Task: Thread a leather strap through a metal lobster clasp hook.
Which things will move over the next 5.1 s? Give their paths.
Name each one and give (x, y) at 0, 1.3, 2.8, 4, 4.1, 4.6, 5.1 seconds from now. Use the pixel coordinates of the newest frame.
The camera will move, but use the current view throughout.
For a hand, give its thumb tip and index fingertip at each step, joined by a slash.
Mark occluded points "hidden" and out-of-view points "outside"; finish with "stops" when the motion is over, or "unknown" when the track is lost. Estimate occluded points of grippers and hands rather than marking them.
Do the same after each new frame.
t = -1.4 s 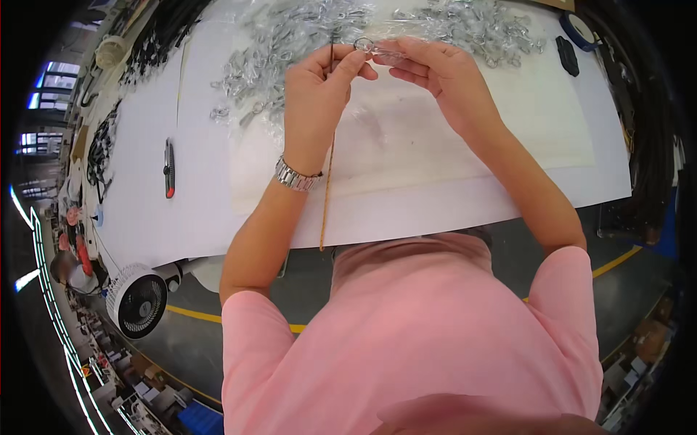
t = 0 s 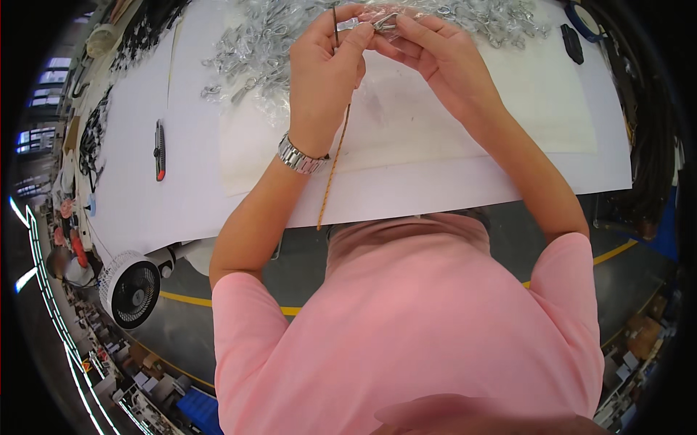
yellow-handled awl with cord: (338, 46) (349, 60) (341, 42) (301, 28) (306, 30) (329, 35) (331, 51)
metal lobster clasp in clear wrap: (380, 25) (394, 59) (448, 9) hidden hidden hidden hidden
metal lobster clasp in clear wrap: hidden hidden hidden (334, 21) (338, 25) (364, 39) (369, 60)
left hand: (376, 26)/(376, 16) (383, 48)/(391, 48) (355, 37)/(368, 36) (323, 16)/(327, 30) (333, 19)/(332, 36) (358, 25)/(342, 59) (362, 33)/(342, 62)
right hand: (409, 15)/(384, 18) (401, 49)/(388, 69) (439, 24)/(434, 17) (333, 25)/(339, 31) (344, 28)/(350, 35) (367, 45)/(372, 58) (369, 55)/(363, 72)

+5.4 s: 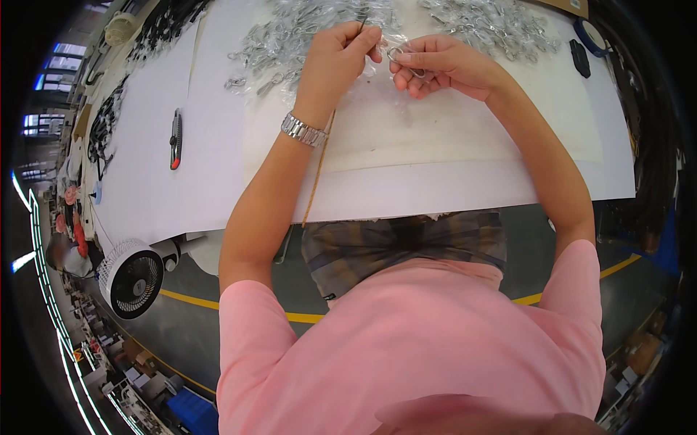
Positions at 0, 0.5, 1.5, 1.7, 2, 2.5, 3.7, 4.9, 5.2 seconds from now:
yellow-handled awl with cord: (355, 41) (340, 25) (381, 55) (375, 60) (365, 49) (348, 43) (357, 46) (379, 51) (364, 41)
metal lobster clasp in clear wrap: (401, 57) (404, 52) (408, 41) (410, 45) (391, 33) (390, 31) (400, 58) (393, 43) (432, 9)
left hand: (386, 33)/(384, 49) (373, 24)/(367, 39) (408, 48)/(412, 59) (407, 52)/(407, 64) (394, 36)/(398, 43) (379, 29)/(385, 26) (392, 36)/(391, 40) (392, 53)/(403, 42) (378, 37)/(387, 34)
right hand: (402, 56)/(396, 71) (392, 40)/(385, 55) (420, 22)/(397, 30) (429, 16)/(406, 24) (430, 13)/(409, 22) (426, 12)/(407, 20) (393, 42)/(384, 51) (404, 47)/(397, 58) (438, 20)/(434, 23)

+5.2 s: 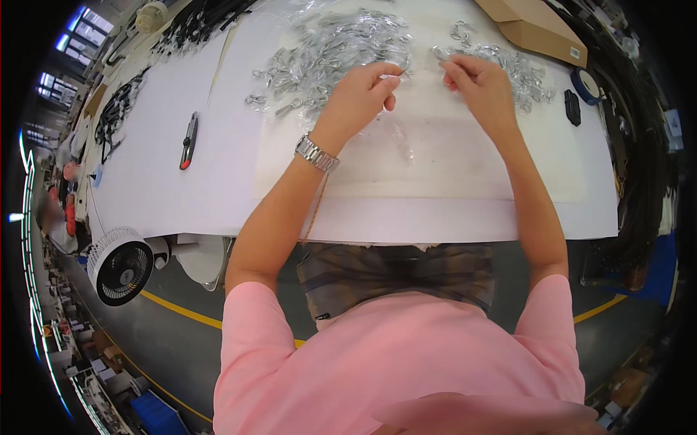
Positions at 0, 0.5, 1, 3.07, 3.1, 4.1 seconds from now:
yellow-handled awl with cord: (383, 80) (359, 62) (364, 77) (373, 86) (378, 85) (385, 101)
metal lobster clasp in clear wrap: hidden hidden (395, 81) (405, 111) (408, 114) (413, 90)
left hand: (396, 78)/(404, 77) (376, 57)/(386, 66) (385, 66)/(386, 81) (393, 88)/(406, 87) (395, 88)/(408, 86) (415, 96)/(420, 103)
right hand: (451, 69)/(446, 71) (420, 70)/(424, 70) (410, 81)/(401, 84) (408, 107)/(399, 116) (408, 108)/(399, 116) (436, 66)/(416, 71)

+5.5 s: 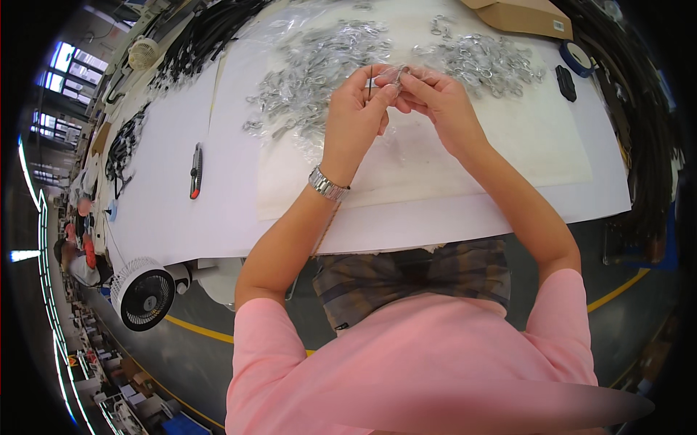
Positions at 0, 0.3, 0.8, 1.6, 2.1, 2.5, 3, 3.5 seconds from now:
yellow-handled awl with cord: (368, 98) (358, 95) (365, 98) (353, 92) (370, 101) (376, 95) (367, 97) (340, 75)
metal lobster clasp in clear wrap: (397, 79) (394, 82) (393, 91) (382, 97) (385, 98) (388, 87) (405, 69) hidden
left hand: (395, 85)/(391, 74) (384, 81)/(391, 77) (390, 90)/(385, 100) (372, 81)/(380, 84) (378, 101)/(397, 88) (386, 98)/(402, 94) (374, 98)/(389, 97) (346, 71)/(361, 72)
right hand: (405, 76)/(388, 77) (398, 74)/(380, 84) (399, 88)/(392, 99) (389, 107)/(392, 116) (393, 101)/(401, 118) (396, 91)/(397, 107) (411, 71)/(402, 80) (360, 359)/(341, 347)

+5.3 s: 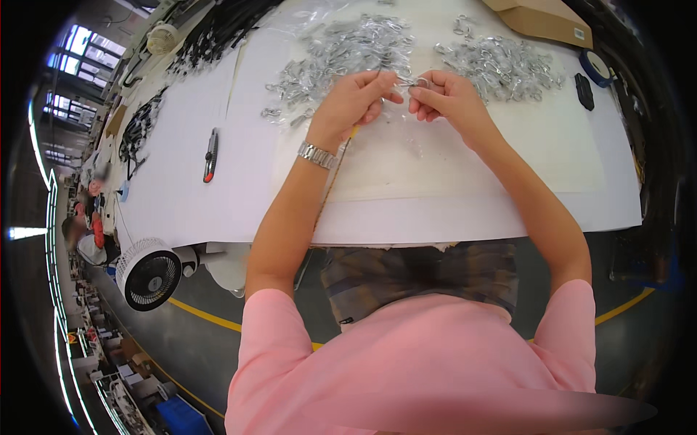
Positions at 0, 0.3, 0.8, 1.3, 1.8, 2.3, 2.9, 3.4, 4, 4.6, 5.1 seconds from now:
yellow-handled awl with cord: (370, 94) (378, 93) (383, 99) (389, 109) (393, 98) (393, 98) (388, 93) (374, 88) (369, 89) (359, 96) (364, 93)
metal lobster clasp in clear wrap: (411, 83) (415, 90) (413, 89) (415, 97) (423, 85) (421, 97) (417, 83) (402, 75) (404, 76) (416, 80) (405, 86)
left hand: (391, 73)/(390, 89) (406, 91)/(405, 94) (408, 97)/(407, 105) (413, 97)/(420, 112) (422, 93)/(423, 103) (420, 92)/(421, 102) (416, 88)/(417, 92) (403, 83)/(406, 84) (397, 76)/(402, 70) (386, 66)/(401, 67) (391, 68)/(399, 72)
right hand: (413, 89)/(414, 94) (426, 81)/(423, 88) (423, 74)/(424, 90) (419, 80)/(415, 88) (428, 74)/(425, 84) (427, 75)/(412, 79) (435, 67)/(414, 69) (442, 62)/(422, 64) (435, 65)/(421, 70) (421, 68)/(404, 77) (415, 84)/(407, 99)

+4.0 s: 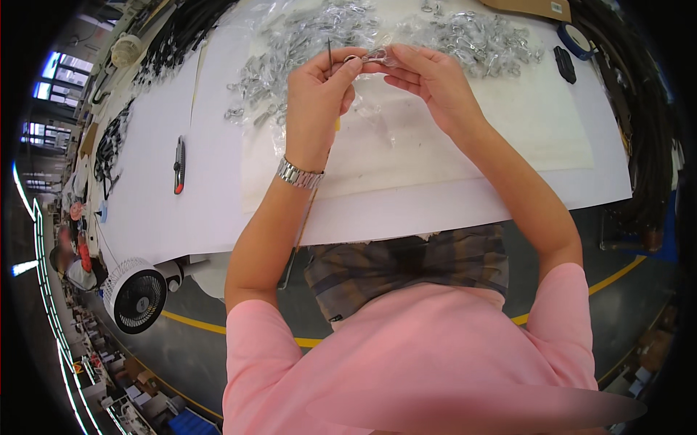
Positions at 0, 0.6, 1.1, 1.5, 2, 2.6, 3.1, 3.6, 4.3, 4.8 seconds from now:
yellow-handled awl with cord: (331, 76) (321, 85) (326, 82) (336, 80) (322, 85) (361, 88) (280, 53) (294, 59) (296, 58) (318, 74)
metal lobster clasp in clear wrap: (368, 59) (381, 62) (370, 70) (368, 75) (357, 74) (382, 69) hidden hidden hidden hidden
left hand: (360, 60)/(366, 52) (348, 50)/(364, 50) (353, 51)/(362, 55) (366, 66)/(364, 69) (335, 61)/(349, 57) (372, 76)/(384, 63) (292, 41)/(311, 40) (305, 46)/(320, 47) (311, 47)/(320, 49) (347, 67)/(350, 76)
right hand: (401, 44)/(387, 51) (385, 48)/(368, 60) (380, 66)/(373, 82) (373, 80)/(374, 91) (377, 78)/(382, 96) (388, 72)/(392, 90) (429, 22)/(413, 28) (360, 98)/(361, 91) (364, 87)/(370, 87) (367, 54)/(366, 65)

